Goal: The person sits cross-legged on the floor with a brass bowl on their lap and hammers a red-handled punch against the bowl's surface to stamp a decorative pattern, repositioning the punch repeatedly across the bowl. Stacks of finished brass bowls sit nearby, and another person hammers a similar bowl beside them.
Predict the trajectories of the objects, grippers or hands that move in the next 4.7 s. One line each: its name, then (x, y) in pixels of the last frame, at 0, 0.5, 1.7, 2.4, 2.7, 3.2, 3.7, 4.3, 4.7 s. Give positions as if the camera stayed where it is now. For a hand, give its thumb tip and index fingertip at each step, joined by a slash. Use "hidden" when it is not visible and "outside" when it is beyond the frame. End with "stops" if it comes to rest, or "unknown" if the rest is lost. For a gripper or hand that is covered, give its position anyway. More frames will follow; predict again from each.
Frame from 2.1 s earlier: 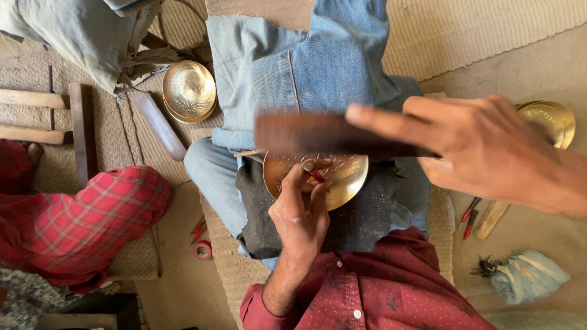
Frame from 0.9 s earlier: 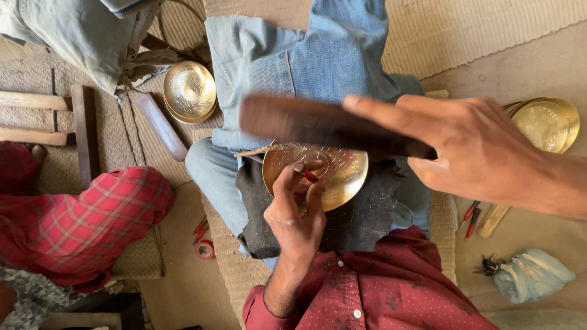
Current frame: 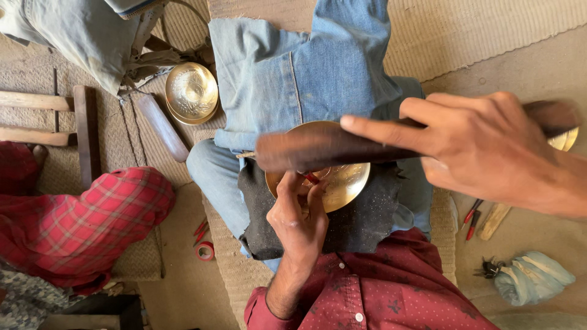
dark wooden mallet bar: (404, 138) (400, 142) (386, 140) (378, 133) (400, 140) (437, 145) (481, 146) (418, 156) (420, 154)
red-handled metal punch: (309, 177) (303, 177) (307, 174) (303, 175) (301, 175) (335, 168) (342, 174) stops
left hand: (315, 184)/(298, 167) (312, 181)/(292, 166) (311, 181)/(298, 165) (309, 181)/(295, 164) (309, 179)/(294, 171) (333, 186)/(332, 150) (338, 193)/(346, 154) (337, 188)/(336, 158) (336, 187)/(341, 158)
right hand: (440, 148)/(358, 117) (434, 152)/(357, 124) (422, 154)/(351, 111) (420, 155)/(364, 102) (432, 150)/(361, 122) (405, 174)/(435, 139) (431, 180)/(454, 158) (432, 187)/(432, 131) (434, 186)/(429, 124)

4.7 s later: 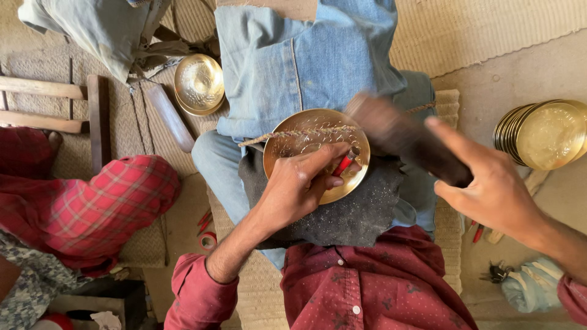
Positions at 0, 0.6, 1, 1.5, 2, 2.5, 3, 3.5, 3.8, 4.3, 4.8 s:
dark wooden mallet bar: (427, 151) (463, 128) (451, 122) (423, 148) (424, 147) (431, 153) (435, 132) (444, 152) (433, 139) (439, 128) (418, 110)
red-handled metal punch: (344, 164) (345, 164) (344, 163) (347, 161) (347, 163) (349, 163) (349, 161) (350, 162) (323, 156) (310, 149) (303, 158)
left hand: (338, 181)/(344, 151) (339, 182)/(345, 148) (340, 180)/(345, 145) (342, 179)/(344, 144) (341, 179)/(342, 151) (344, 180)/(349, 146) (342, 176)/(345, 151) (348, 179)/(347, 145) (332, 164)/(327, 140) (325, 160)/(305, 135) (316, 164)/(294, 148)
right hand: (439, 185)/(436, 120) (448, 167)/(491, 102) (439, 173)/(457, 97) (442, 176)/(434, 118) (448, 173)/(426, 126) (454, 175)/(426, 129) (455, 173)/(443, 101) (473, 169)/(430, 123) (444, 171)/(446, 109) (414, 180)/(428, 162) (412, 169)/(434, 99)

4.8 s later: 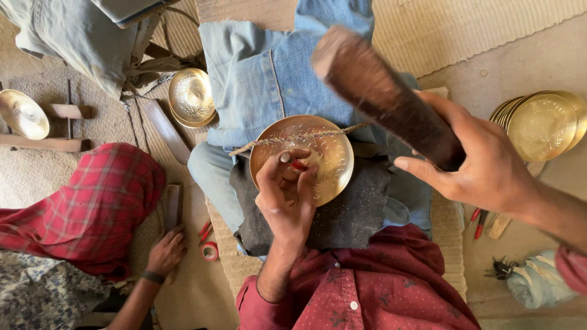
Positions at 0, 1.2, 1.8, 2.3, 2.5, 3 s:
dark wooden mallet bar: (404, 110) (373, 129) (403, 131) (409, 132) (405, 124) (428, 115)
red-handled metal punch: (295, 163) (305, 162) (307, 167) (305, 164) (312, 158) (313, 157)
left hand: (309, 169)/(286, 154) (313, 168)/(298, 155) (313, 169)/(300, 156) (316, 166)/(297, 153) (325, 164)/(304, 147) (324, 162)/(306, 148)
right hand: (403, 168)/(417, 98) (420, 140)/(352, 101) (434, 128)/(354, 113) (444, 142)/(367, 108) (442, 132)/(370, 99) (450, 121)/(372, 101)

